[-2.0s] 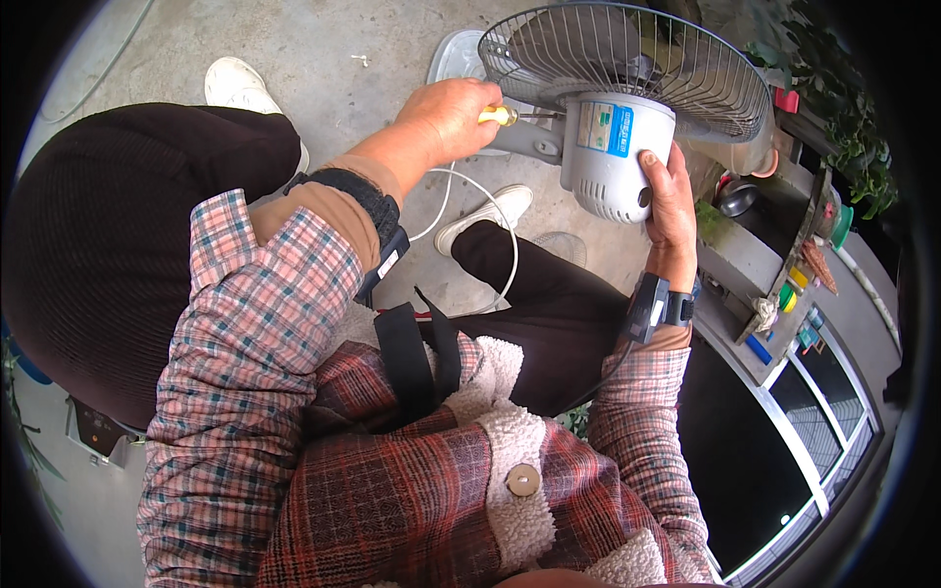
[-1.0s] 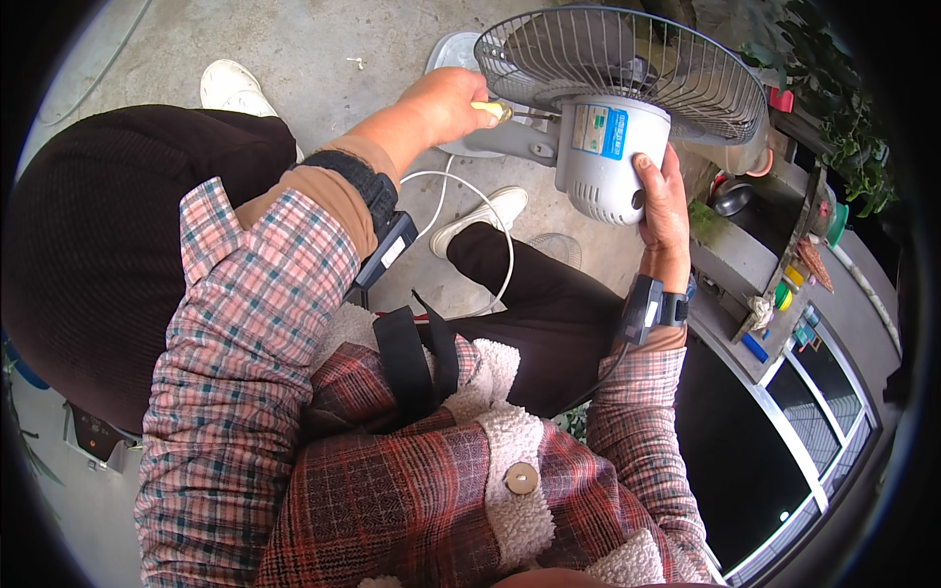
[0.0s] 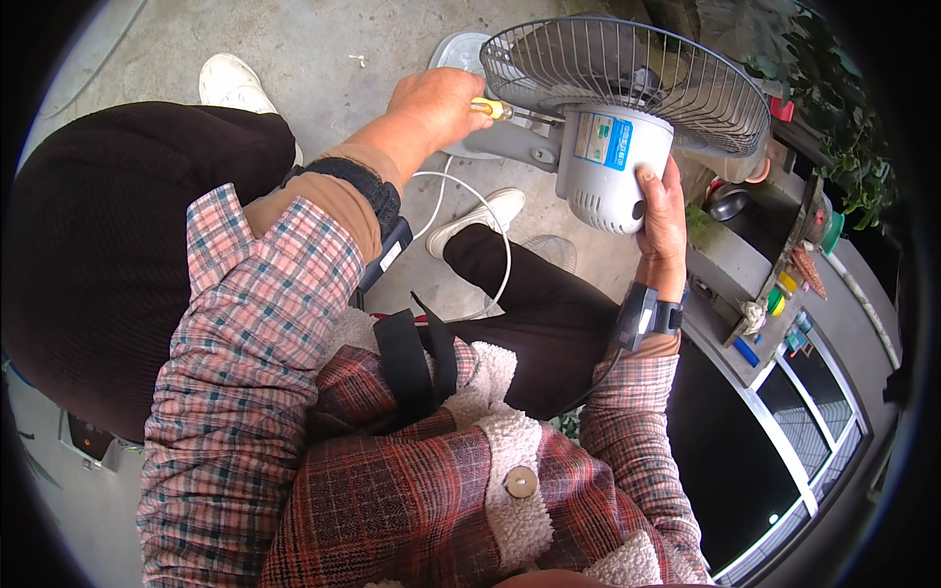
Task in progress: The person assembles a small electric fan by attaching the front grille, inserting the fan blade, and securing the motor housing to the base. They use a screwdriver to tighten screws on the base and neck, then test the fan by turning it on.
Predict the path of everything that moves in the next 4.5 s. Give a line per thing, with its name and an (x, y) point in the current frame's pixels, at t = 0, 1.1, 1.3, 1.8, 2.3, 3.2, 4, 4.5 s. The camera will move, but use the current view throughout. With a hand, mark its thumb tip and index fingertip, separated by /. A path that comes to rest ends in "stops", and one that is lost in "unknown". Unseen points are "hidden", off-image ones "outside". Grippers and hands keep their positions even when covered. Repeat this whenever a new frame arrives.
left hand: (488, 124)/(470, 105) (488, 125)/(461, 105) (485, 118)/(457, 103) (489, 119)/(463, 105) (485, 114)/(465, 102) (492, 127)/(465, 120) (495, 126)/(470, 128) (488, 121)/(476, 104)
right hand: (645, 165)/(645, 139) (646, 161)/(646, 137) (645, 161)/(646, 137) (644, 163)/(649, 140) (620, 190)/(600, 175) (552, 173)/(567, 161) (554, 169)/(568, 155) (550, 177)/(567, 168)

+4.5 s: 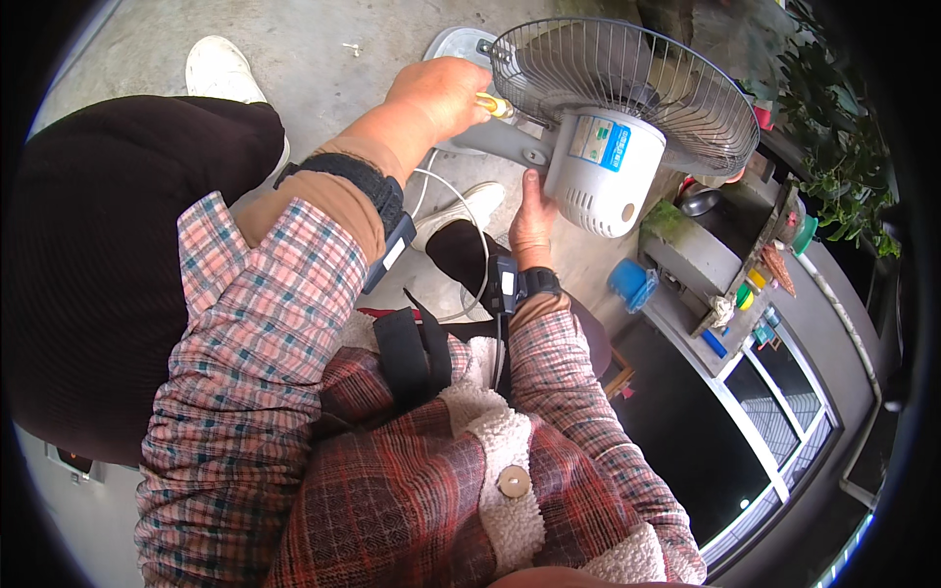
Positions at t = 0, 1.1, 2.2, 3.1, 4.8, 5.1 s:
left hand: (480, 117)/(469, 99) (489, 125)/(470, 125) (478, 124)/(461, 113) (473, 129)/(454, 115) (475, 103)/(452, 105) (468, 101)/(450, 102)
right hand: (531, 172)/(547, 163) (533, 152)/(542, 138) stops

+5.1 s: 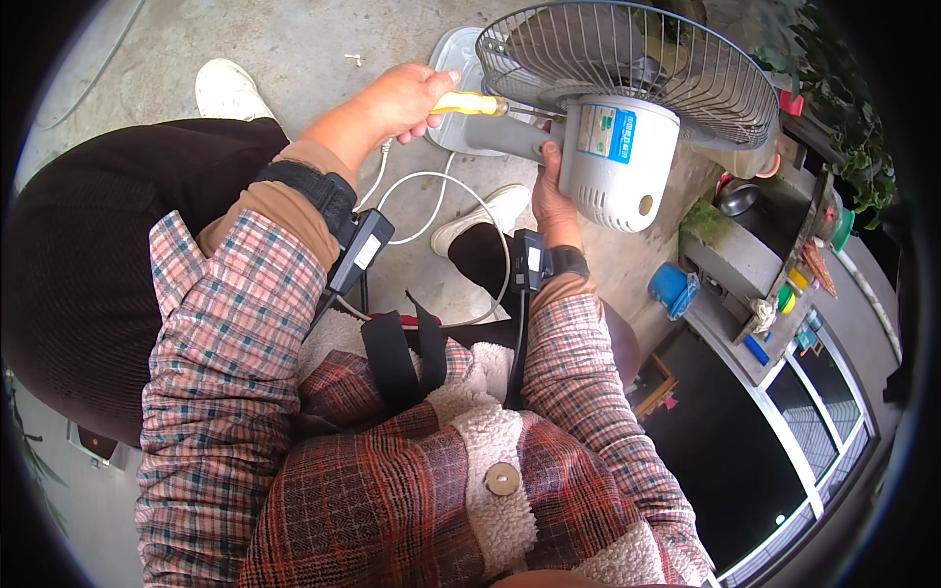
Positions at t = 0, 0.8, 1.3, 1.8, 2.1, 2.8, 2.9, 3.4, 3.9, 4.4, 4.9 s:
white electric desk fan: (600, 113) (599, 111) (600, 111) (600, 111) (601, 112) (601, 114) (601, 114) (603, 114) (603, 113) (648, 141) (648, 141)
yellow-handled screwdriver: (497, 106) (496, 100) (496, 102) (493, 110) (480, 115) (353, 82) (341, 82) (335, 91) (349, 90) (431, 123) (421, 148)
left hand: (466, 98)/(453, 101) (463, 88)/(447, 88) (470, 94)/(452, 96) (468, 105)/(452, 114) (451, 108)/(439, 119) (339, 86)/(328, 101) (328, 90)/(317, 103) (318, 105)/(305, 97) (330, 102)/(319, 94) (390, 133)/(377, 107) (380, 197)/(378, 169)
right hand: (542, 145)/(564, 132) (540, 143)/(559, 129) (541, 146)/(564, 132) (542, 145)/(564, 130) (541, 145)/(565, 131) (542, 148)/(557, 132) (542, 149)/(556, 134) (545, 149)/(558, 135) (536, 160)/(549, 156) (507, 148)/(487, 132) (555, 176)/(535, 150)

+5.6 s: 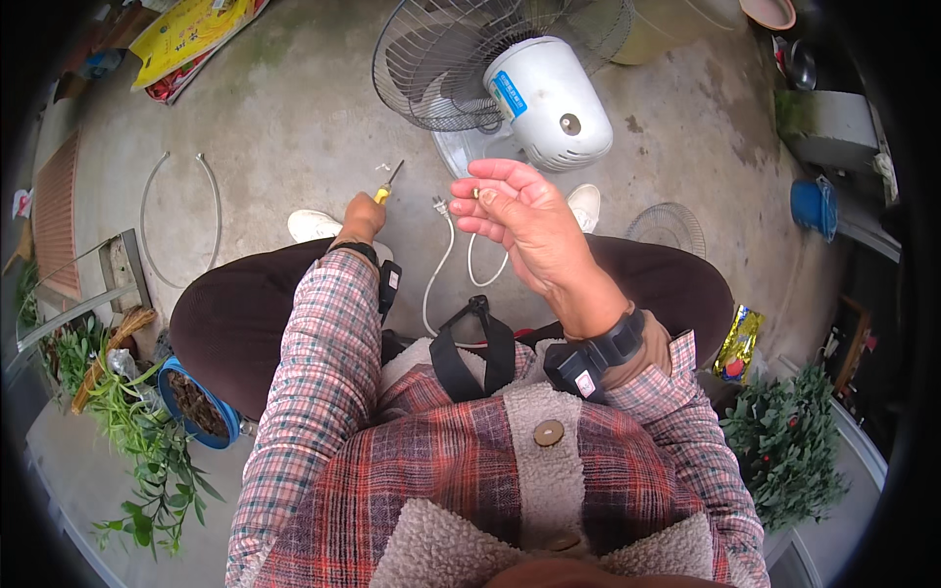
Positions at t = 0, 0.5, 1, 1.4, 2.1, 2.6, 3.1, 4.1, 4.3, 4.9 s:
white electric desk fan: (506, 79) (506, 79) (506, 79) (527, 77) (586, 70) (612, 74) (624, 77) (638, 81) (643, 85) (644, 87)
yellow-handled screwdriver: (384, 191) (371, 204) (342, 236) stops
small metal screw: (476, 193) (456, 220) hidden hidden hidden hidden hidden hidden hidden hidden
left hand: (384, 196)/(372, 201) (450, 220)/(458, 200) (467, 217)/(455, 209) (423, 71)/(428, 85) (480, 50)/(489, 60) (514, 40)/(525, 51) (520, 38)/(533, 47) (546, 45)/(551, 56) (551, 49)/(557, 59) (553, 49)/(560, 59)
right hand: (483, 185)/(471, 168) (461, 207)/(443, 193) (472, 219)/(443, 208) (568, 113)/(599, 46) (624, 106)/(657, 56) (650, 106)/(676, 64) (663, 111)/(686, 68) (676, 121)/(695, 75) (681, 126)/(700, 80) (682, 127)/(702, 81)

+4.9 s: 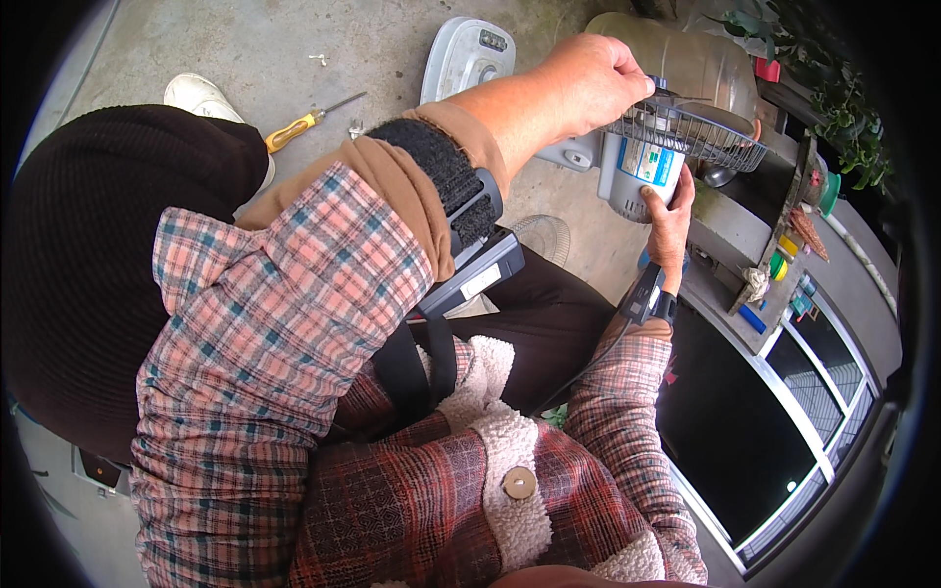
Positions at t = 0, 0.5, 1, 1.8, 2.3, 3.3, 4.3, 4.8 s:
white electric desk fan: (637, 138) (638, 139) (642, 148) (644, 152) (645, 155) (645, 151) (567, 79) (540, 47)
left hand: (653, 92)/(639, 95) (580, 53)/(573, 60) (567, 73)/(554, 81) (554, 74)/(550, 81) (555, 82)/(546, 83) (602, 109)/(601, 98) (432, 24)/(431, 17) (426, 6)/(427, 12)

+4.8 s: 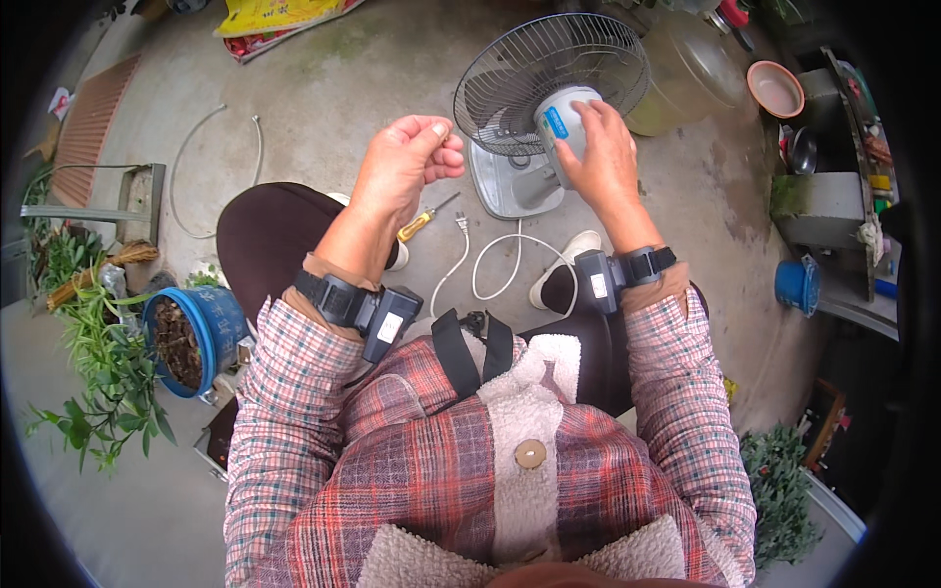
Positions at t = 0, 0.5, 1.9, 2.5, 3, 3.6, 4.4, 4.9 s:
white electric desk fan: (547, 115) (545, 115) (545, 115) (545, 115) (574, 128) (584, 67) (620, 38) (626, 38)
small metal screw: (445, 137) (489, 159) (527, 191) hidden hidden hidden hidden hidden
left hand: (443, 121)/(450, 125) (487, 155)/(492, 149) (520, 198)/(519, 195) (433, 96)/(434, 99) (455, 86)/(462, 94) outside unknown
right hand: (557, 143)/(576, 106) (494, 169)/(487, 168) (526, 191)/(520, 205) (650, 166)/(663, 152) (544, 190)/(566, 181) (569, 128)/(575, 111) (604, 96)/(597, 71) (601, 100)/(596, 72)

